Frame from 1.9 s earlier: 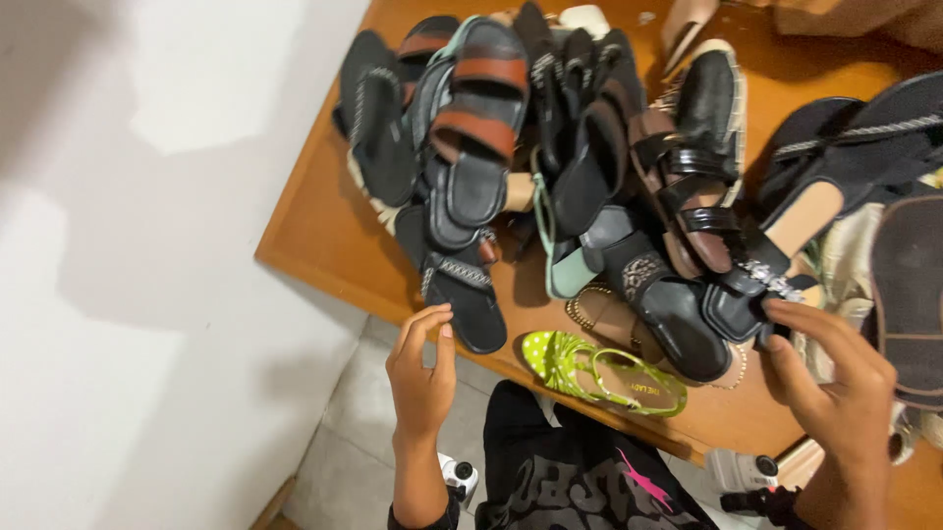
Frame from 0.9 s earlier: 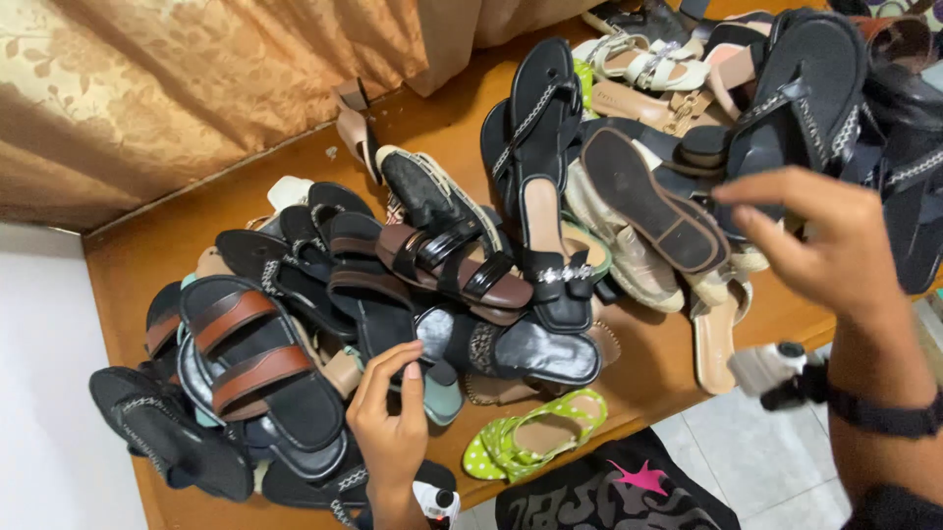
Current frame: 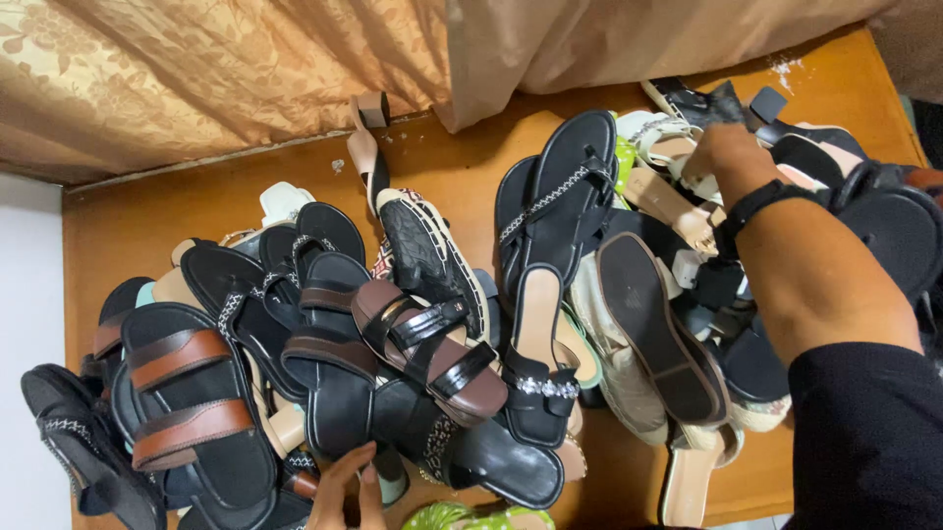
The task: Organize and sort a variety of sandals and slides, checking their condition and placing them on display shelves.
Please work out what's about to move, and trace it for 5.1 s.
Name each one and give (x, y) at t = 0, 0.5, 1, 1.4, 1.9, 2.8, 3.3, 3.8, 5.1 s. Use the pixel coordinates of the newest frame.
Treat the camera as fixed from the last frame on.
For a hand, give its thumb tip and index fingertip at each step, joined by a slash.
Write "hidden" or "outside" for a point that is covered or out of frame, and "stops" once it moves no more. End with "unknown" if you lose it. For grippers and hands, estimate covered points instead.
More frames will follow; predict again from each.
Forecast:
cream rhinestone slide sandal: (701, 180) (694, 175) (721, 169) (730, 216) (794, 250) outside (428, 512) (442, 467) outside
cream rhinestone slide sandal: (656, 137) (656, 137) (656, 137) (656, 137) (656, 137) (656, 137) (656, 137) (666, 190) outside
left hand: (364, 466)/(362, 457) (372, 463)/(370, 453) (389, 481)/(383, 467) outside outside (388, 478)/(461, 395) (392, 464)/(428, 411) (412, 459)/(444, 399) outside
right hand: (689, 171)/(712, 138) (689, 198)/(712, 133) (677, 155)/(705, 147) (677, 168)/(708, 147) (709, 175)/(759, 161) (611, 449)/(565, 368) (686, 125)/(704, 114) (650, 154)/(672, 150) outside/(723, 497)

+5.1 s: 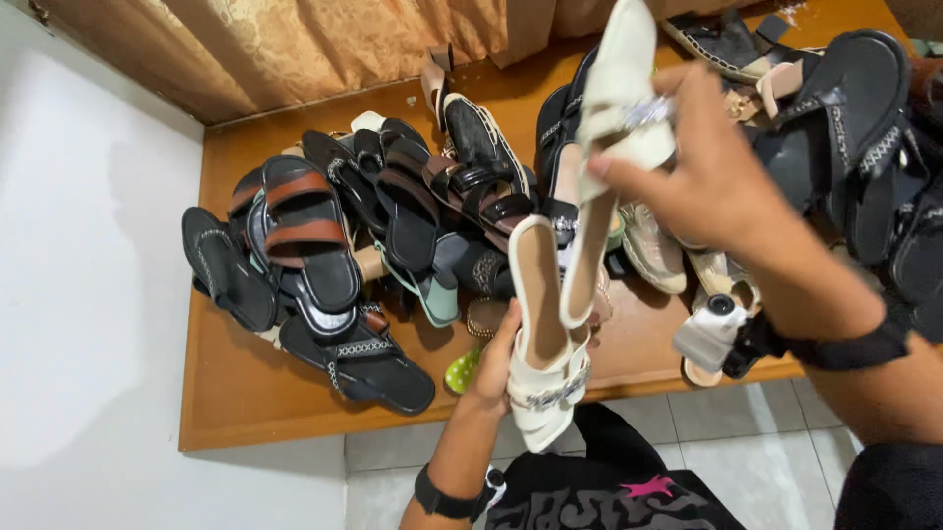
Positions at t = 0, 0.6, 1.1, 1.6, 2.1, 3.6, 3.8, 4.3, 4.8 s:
cream rhinestone slide sandal: (545, 336) (561, 421) (530, 329) (619, 319) (598, 288) outside hidden hidden hidden
cream rhinestone slide sandal: (614, 155) (523, 358) (445, 304) (586, 377) (599, 353) outside hidden hidden hidden
left hand: (511, 297)/(575, 306) (526, 329)/(566, 321) (431, 313)/(483, 262) (546, 398)/(548, 340) (591, 395)/(586, 356) outside unknown
right hand: (599, 170)/(654, 91) (532, 398)/(543, 298) (589, 343)/(581, 305) (676, 265)/(658, 265) (672, 288)/(631, 292) outside outside unknown

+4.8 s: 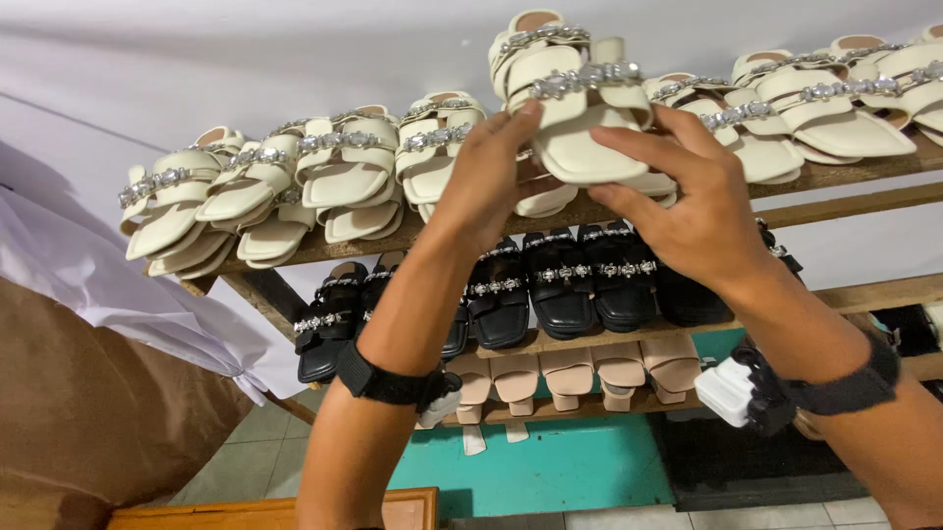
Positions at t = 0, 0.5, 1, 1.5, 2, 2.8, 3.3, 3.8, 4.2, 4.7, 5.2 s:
cream rhinestone slide sandal: (542, 52) (533, 65) (537, 25) (563, 48) (556, 141) (505, 123) (516, 123) (546, 145) (530, 146) (526, 158) (525, 160)
cream rhinestone slide sandal: (582, 106) (547, 90) (567, 85) (621, 150) (614, 231) (580, 178) (606, 151) (558, 115) (541, 108) (532, 113) (527, 123)
left hand: (533, 103)/(556, 117) (500, 75)/(531, 96) (523, 92)/(518, 80) (466, 61)/(485, 24) (475, 63)/(524, 53) (480, 67)/(492, 76) (471, 79)/(474, 93) (444, 97)/(437, 100) (472, 167)/(454, 146) (449, 173)/(445, 151) (455, 181)/(453, 165)
right hand: (596, 196)/(599, 131) (557, 148)/(559, 96) (589, 162)/(587, 103) (658, 220)/(665, 185) (673, 258)/(674, 236) (627, 279)/(625, 220) (648, 225)/(644, 193) (619, 142)/(580, 122) (570, 144)/(547, 125) (556, 155)/(535, 139) (555, 158)/(536, 137)

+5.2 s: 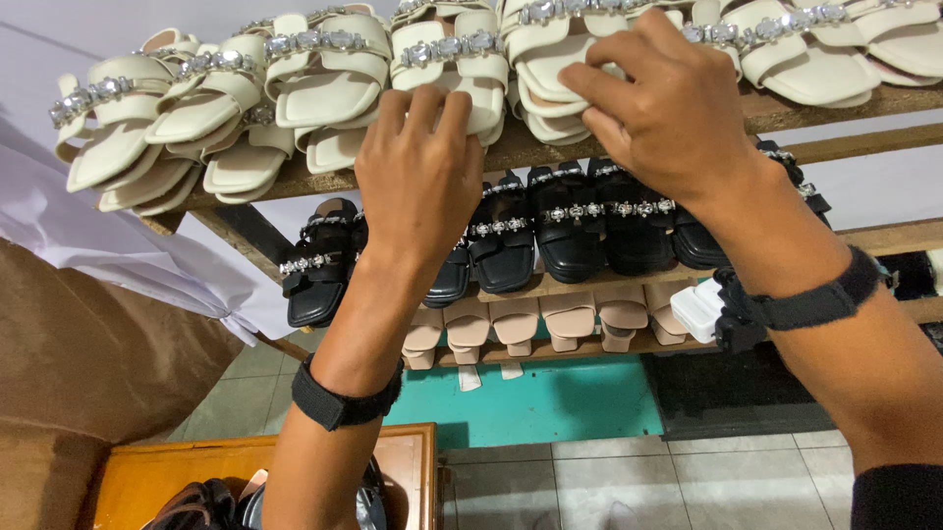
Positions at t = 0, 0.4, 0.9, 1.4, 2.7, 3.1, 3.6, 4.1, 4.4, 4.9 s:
left hand: (458, 133)/(457, 112) (479, 151)/(465, 106) (328, 440)/(299, 432) outside unknown
right hand: (587, 105)/(567, 76) (595, 144)/(589, 102) (593, 339)/(583, 324) outside outside outside outside outside outside outside

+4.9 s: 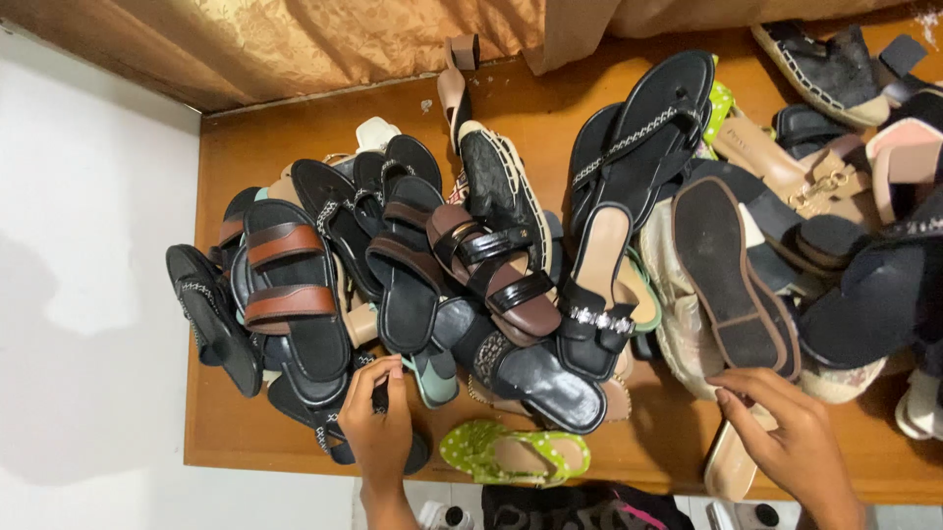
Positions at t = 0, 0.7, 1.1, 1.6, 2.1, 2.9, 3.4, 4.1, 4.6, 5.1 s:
cream rhinestone slide sandal: (376, 134) (376, 134) (376, 134) (376, 134) (372, 117) (351, 42) (284, 29) outside (466, 158) (607, 346)
cream rhinestone slide sandal: hidden hidden hidden hidden hidden (415, 107) (346, 61) (382, 19) (467, 279) (555, 426)
tan strappy block-heel sandal: hidden hidden (351, 139) (351, 139) (351, 139) (360, 122) (355, 126) (361, 116) stops
left hand: (393, 367)/(391, 360) (189, 303)/(182, 297) (172, 283)/(162, 272) (255, 342)/(246, 336) (258, 354)/(251, 350) (238, 317)/(229, 307) (250, 324)/(239, 315) (257, 322)/(244, 307) (323, 307)/(324, 288) (517, 367)/(581, 358)
right hand: (722, 396)/(719, 379) (591, 150)/(572, 140) (329, 40)/(322, 37) (381, 101)/(385, 92) (394, 125)/(405, 111) (380, 44)/(387, 29) (331, 35)/(307, 2) outside (538, 145)/(521, 85) (651, 307)/(647, 237)

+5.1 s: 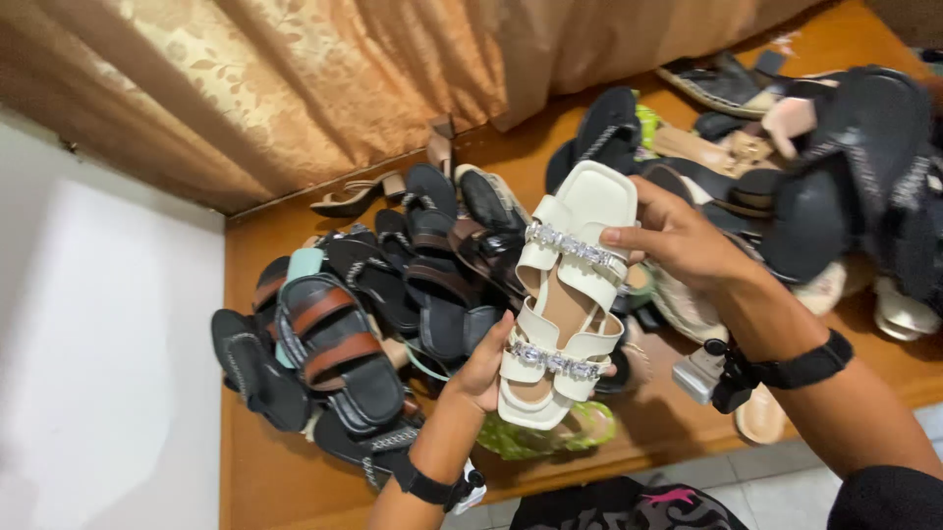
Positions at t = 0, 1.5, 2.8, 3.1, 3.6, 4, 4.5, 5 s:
cream rhinestone slide sandal: (578, 265) (721, 283) (709, 245) (760, 177) (694, 242) (624, 275) (647, 314) (785, 382)
cream rhinestone slide sandal: (557, 361) (516, 347) (618, 399) (607, 378) (534, 269) (530, 280) (568, 291) (696, 319)
left hand: (515, 315)/(567, 307) (501, 363)/(500, 283) (535, 335)/(610, 314) (580, 341)/(610, 333) (497, 292)/(523, 222) (541, 311)/(533, 236) (587, 313)/(584, 246) (694, 338)/(716, 289)
right hand: (605, 235)/(591, 191) (791, 262)/(757, 218) (756, 210)/(736, 155) (820, 152)/(808, 90) (770, 235)/(748, 198) (663, 294)/(657, 261) (678, 322)/(686, 273) (805, 393)/(825, 348)

